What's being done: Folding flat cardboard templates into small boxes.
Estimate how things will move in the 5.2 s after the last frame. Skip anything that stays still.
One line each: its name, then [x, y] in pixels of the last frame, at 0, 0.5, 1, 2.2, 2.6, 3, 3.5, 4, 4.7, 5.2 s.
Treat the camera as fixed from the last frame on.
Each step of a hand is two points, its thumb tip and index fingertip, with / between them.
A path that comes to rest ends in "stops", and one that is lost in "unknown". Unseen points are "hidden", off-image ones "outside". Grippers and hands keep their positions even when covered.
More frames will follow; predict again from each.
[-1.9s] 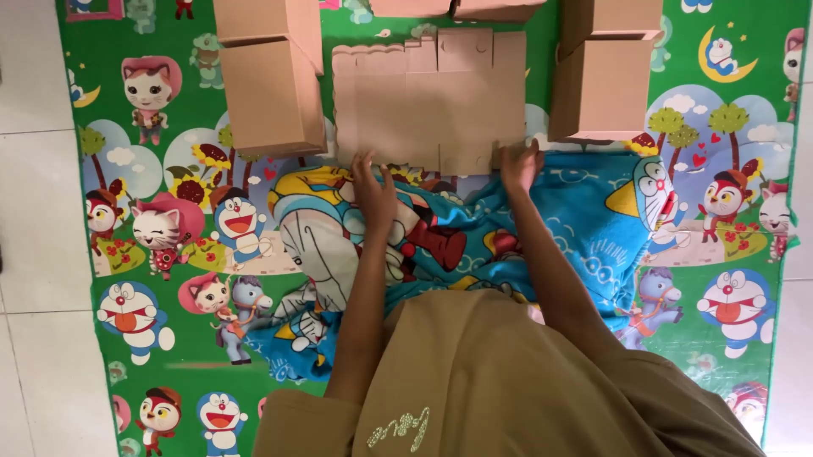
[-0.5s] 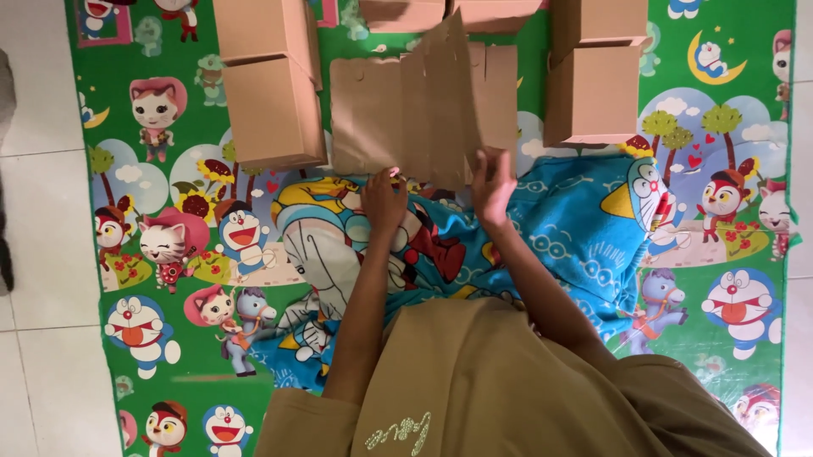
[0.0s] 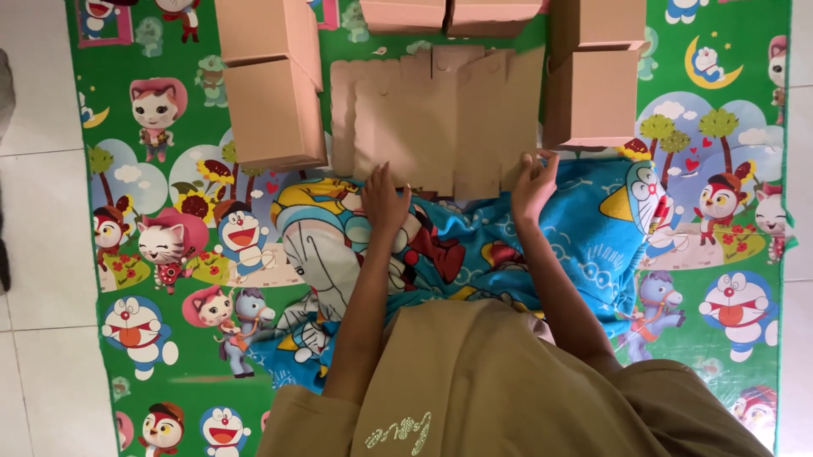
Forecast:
brown cardboard box template: [451, 127] [438, 119] [434, 130] [440, 138] [443, 144] [439, 135] [443, 122] [438, 125] [440, 141] [451, 135]
left hand: [407, 187]/[387, 164] [443, 202]/[461, 172] [445, 210]/[461, 184] [440, 194]/[440, 169] [426, 194]/[399, 173] [419, 187]/[393, 161] [414, 181]/[415, 156] [406, 177]/[408, 126] [420, 178]/[400, 174] [429, 182]/[418, 187]
right hand: [528, 156]/[536, 154] [471, 175]/[470, 155] [472, 85]/[490, 91] [491, 166]/[495, 163] [450, 181]/[452, 156] [441, 153]/[438, 117] [436, 149]/[435, 99] [434, 156]/[443, 118] [467, 169]/[468, 142] [499, 163]/[501, 131]

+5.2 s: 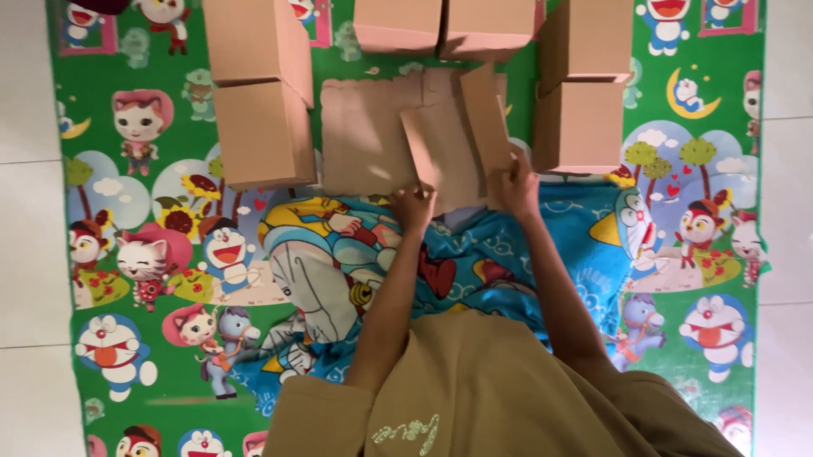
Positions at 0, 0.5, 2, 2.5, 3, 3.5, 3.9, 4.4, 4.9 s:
brown cardboard box template: [457, 146] [456, 138] [441, 152] [454, 150] [456, 139] [438, 142] [430, 147] [425, 151] [422, 143]
left hand: [433, 192]/[422, 196] [426, 166]/[419, 166] [433, 227]/[410, 187] [424, 207]/[412, 188] [427, 190]/[413, 166] [375, 175]/[376, 174] [397, 182]/[386, 188] [422, 191]/[392, 198] [423, 192]/[397, 188]
right hand: [504, 175]/[508, 144] [480, 172]/[484, 145] [441, 153]/[458, 137] [454, 228]/[480, 182] [491, 196]/[495, 185] [483, 200]/[487, 191] [482, 207]/[487, 199] [477, 208]/[480, 210] [478, 208]/[479, 206]

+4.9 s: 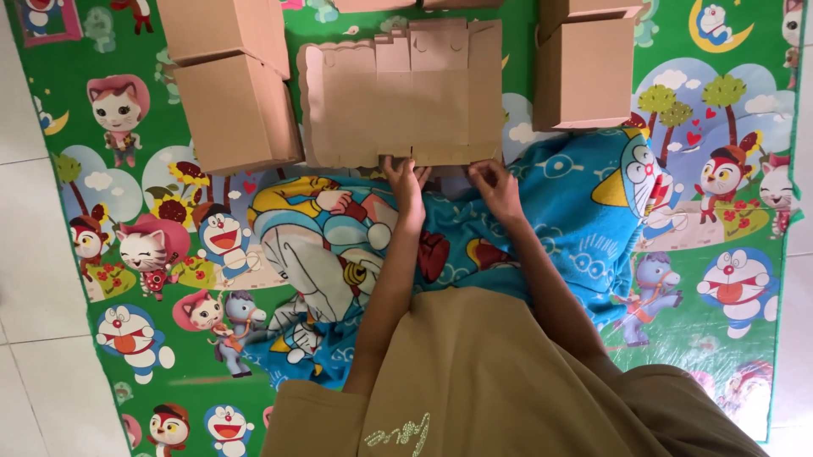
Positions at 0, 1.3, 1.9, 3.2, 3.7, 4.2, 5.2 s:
brown cardboard box template: [406, 104] [395, 79] [398, 81] [404, 85] [401, 79] [396, 74] [400, 80]
left hand: [412, 158]/[386, 155] [437, 126]/[439, 96] [432, 165]/[436, 126] [441, 79]/[444, 40] [447, 85]/[449, 55] [444, 79]/[423, 49] [392, 82]/[395, 54]
right hand: [470, 171]/[472, 168] [442, 130]/[465, 111] [448, 129]/[464, 114] [472, 89]/[485, 38] [469, 83]/[457, 51] [439, 87]/[439, 52] [461, 117]/[437, 50]

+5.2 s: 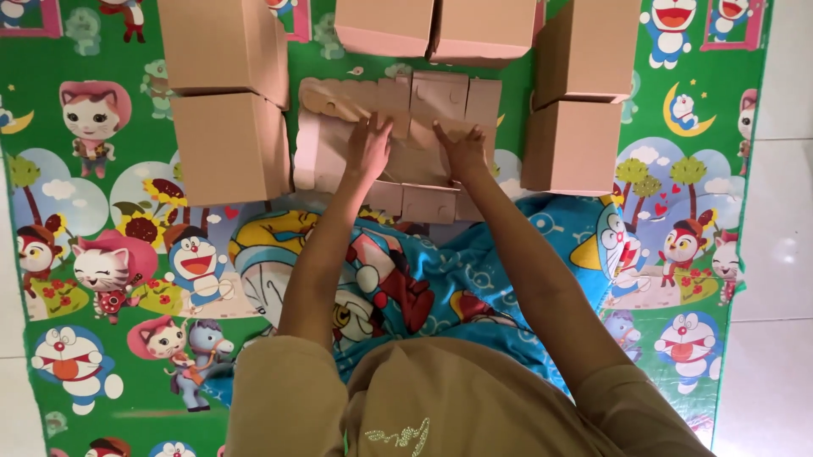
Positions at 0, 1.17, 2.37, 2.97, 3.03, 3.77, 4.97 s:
brown cardboard box template: [394, 142] [398, 149] [407, 180] [412, 179] [414, 176] [416, 167] [422, 173]
left hand: [386, 142]/[391, 118] [391, 130]/[367, 101] [344, 239]/[335, 219] [342, 237]/[318, 210] [347, 237]/[325, 208] [369, 223]/[357, 194] [525, 199]/[522, 186]
right hand: [451, 183]/[433, 118] [462, 182]/[428, 120] [356, 228]/[343, 207] [382, 211]/[374, 208] [383, 206]/[375, 204] [376, 217]/[371, 195] [502, 196]/[524, 195]

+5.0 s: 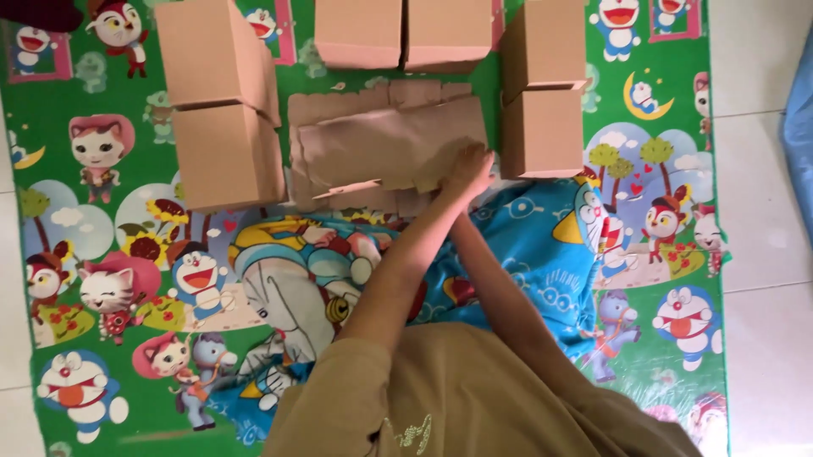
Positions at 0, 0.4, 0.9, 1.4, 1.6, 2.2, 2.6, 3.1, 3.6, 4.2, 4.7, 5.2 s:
brown cardboard box template: [394, 150] [461, 127] [399, 189] [403, 208] [401, 202] [465, 126] [414, 121] [376, 144] [398, 147] [399, 147] [402, 145] [408, 147]
left hand: [491, 167]/[487, 155] [483, 140]/[481, 134] [444, 222]/[434, 207] [446, 233]/[434, 216] [448, 232]/[432, 207] [501, 208]/[513, 197] [413, 193]/[414, 203] [450, 199]/[440, 199] [445, 218]/[436, 208] [448, 218]/[434, 204] [445, 215]/[431, 201] [450, 220]/[438, 205]
right hand: [466, 157]/[488, 158] [488, 181]/[501, 174] [456, 203]/[455, 201] [452, 223]/[453, 222] [455, 226]/[460, 221] [482, 200]/[499, 201] [489, 205]/[489, 193] [451, 176]/[458, 171] [453, 207]/[452, 207] [450, 208]/[448, 211] [448, 214]/[449, 209] [442, 214]/[445, 211]

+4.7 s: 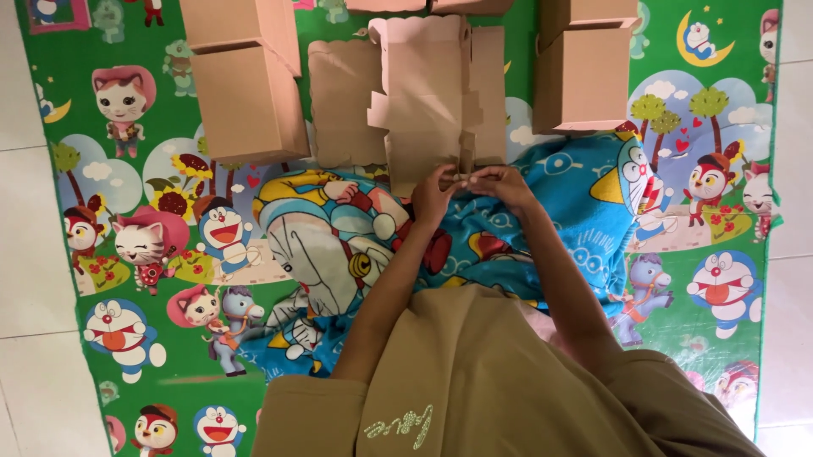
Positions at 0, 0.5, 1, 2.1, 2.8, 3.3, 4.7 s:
brown cardboard box template: [424, 104] [431, 106] [428, 102] [416, 125] [429, 132] [439, 130] [439, 96]
left hand: [468, 181]/[454, 166] [473, 187]/[461, 170] [469, 171]/[461, 175] [454, 170]/[451, 167] [462, 174]/[457, 163] [465, 177]/[471, 163] [448, 145]/[454, 136]
right hand: [471, 180]/[472, 175] [465, 180]/[468, 177] [471, 141]/[478, 140] [458, 163]/[465, 165] [463, 180]/[471, 181] [471, 169]/[482, 156] [473, 141]/[491, 151]

